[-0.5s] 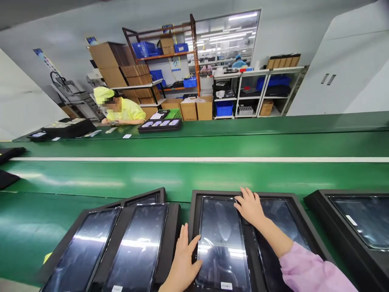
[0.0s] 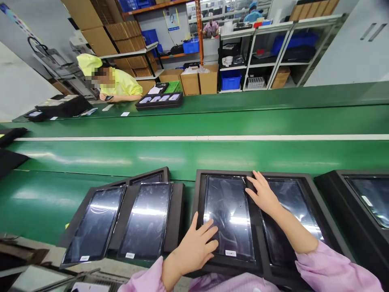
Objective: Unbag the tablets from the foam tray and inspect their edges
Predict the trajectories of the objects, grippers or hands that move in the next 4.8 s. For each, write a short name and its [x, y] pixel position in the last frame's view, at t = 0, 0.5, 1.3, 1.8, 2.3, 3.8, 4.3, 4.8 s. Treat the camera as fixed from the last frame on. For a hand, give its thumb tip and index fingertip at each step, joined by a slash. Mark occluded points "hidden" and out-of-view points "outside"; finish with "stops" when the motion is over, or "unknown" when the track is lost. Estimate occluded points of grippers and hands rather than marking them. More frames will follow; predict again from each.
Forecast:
left hand: [214, 256]/[218, 246] [198, 217]/[198, 225] [212, 257]/[217, 250] [217, 262]/[221, 258] [228, 241]/[232, 235] unknown
right hand: [247, 188]/[246, 179] [268, 203]/[265, 195] [237, 192]/[236, 187] unknown

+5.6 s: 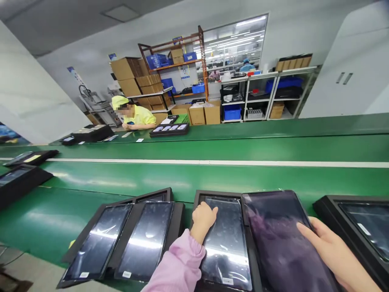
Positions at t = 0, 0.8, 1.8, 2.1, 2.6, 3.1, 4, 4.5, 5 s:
black tablet with clear film: [225, 242] [229, 225] [226, 257] [229, 264] [226, 262] [216, 200] [219, 226] stops
black tablet with clear film: [286, 242] [230, 238] [231, 270] [235, 277] [231, 277] [216, 227] [224, 226] stops
left hand: [215, 207]/[207, 205] [200, 237]/[200, 228] outside/[205, 257] outside/[207, 263] outside/[208, 260] [198, 214]/[200, 216] [215, 194]/[216, 188] [216, 195]/[216, 188] [217, 202]/[217, 187]
right hand: [298, 221]/[293, 217] [242, 243]/[245, 234] [260, 281]/[248, 252] [266, 287]/[251, 257] outside/[251, 257] [235, 245]/[232, 238] [217, 192]/[215, 188] [217, 193]/[216, 189] [217, 199]/[216, 188]

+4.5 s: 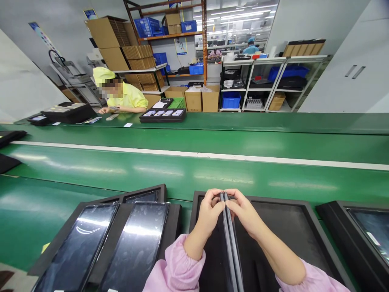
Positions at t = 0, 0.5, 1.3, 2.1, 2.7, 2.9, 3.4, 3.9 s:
black tablet with clear film: [229, 243] [230, 244] [231, 264] [248, 276] [248, 254] [249, 253] [260, 248] [263, 248]
black tablet with clear film: [234, 243] [236, 243] [238, 264] [256, 277] [255, 255] [257, 254] [274, 230] [277, 233]
left hand: [224, 205]/[224, 195] [225, 214]/[224, 194] [224, 233]/[219, 206] [232, 215]/[240, 208] [232, 197]/[239, 193] [232, 195]/[239, 194] [237, 201]/[233, 204] [237, 206]/[233, 207]
right hand: [225, 203]/[222, 195] [226, 211]/[223, 195] [233, 237]/[233, 208] [239, 216]/[231, 196] [238, 199]/[232, 188] [239, 199]/[233, 189] [280, 214]/[271, 210] [290, 241]/[274, 235]

